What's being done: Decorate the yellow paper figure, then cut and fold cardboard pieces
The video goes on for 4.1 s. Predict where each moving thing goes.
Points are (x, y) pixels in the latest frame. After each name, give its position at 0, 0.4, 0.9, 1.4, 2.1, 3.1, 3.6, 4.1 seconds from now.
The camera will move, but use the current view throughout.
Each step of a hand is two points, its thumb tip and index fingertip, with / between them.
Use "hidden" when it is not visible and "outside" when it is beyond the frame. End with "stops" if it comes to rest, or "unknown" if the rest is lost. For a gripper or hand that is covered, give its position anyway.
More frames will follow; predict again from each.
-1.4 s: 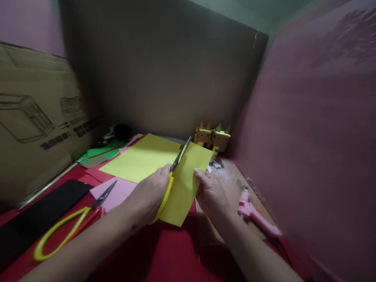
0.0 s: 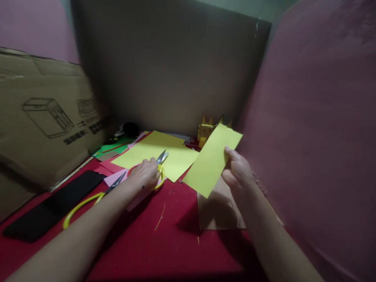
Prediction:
yellow paper strip: (213, 160) (199, 175) (188, 179) (186, 184) (180, 184) (171, 154) (172, 160) (172, 160)
left hand: (157, 172)/(154, 168) (173, 184)/(190, 175) (175, 192)/(178, 199) (175, 201)/(178, 200) (167, 197)/(170, 199) (155, 180)/(160, 180) (155, 183)/(155, 182) (124, 166)/(127, 167)
right hand: (222, 147)/(221, 145) (209, 159)/(208, 155) (205, 165)/(213, 149) (187, 199)/(178, 196) (193, 201)/(186, 205) (182, 161)/(175, 161) (163, 221)/(161, 221) outside

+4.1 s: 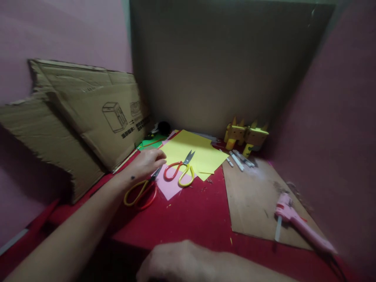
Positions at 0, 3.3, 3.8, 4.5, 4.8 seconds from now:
scissors with red and yellow handles: (184, 164) hidden hidden (178, 168) (158, 169)
cardboard sheet with printed diagram: (107, 124) (173, 143) (207, 136) (240, 94) (234, 107)
left hand: (164, 159)/(165, 160) (158, 174)/(176, 160) (140, 152)/(138, 138) (181, 171)/(177, 167) (160, 172)/(157, 161)

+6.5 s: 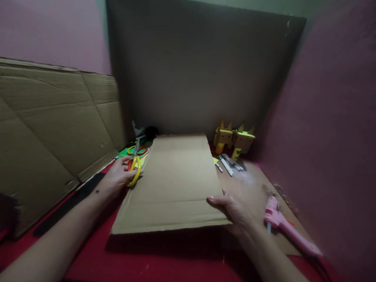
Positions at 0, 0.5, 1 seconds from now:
scissors with red and yellow handles: (135, 161) (131, 159) (125, 158)
cardboard sheet with printed diagram: (176, 182) (179, 160) (180, 168)
right hand: (208, 200)/(203, 186) (237, 187)/(215, 170) (205, 190)/(203, 184)

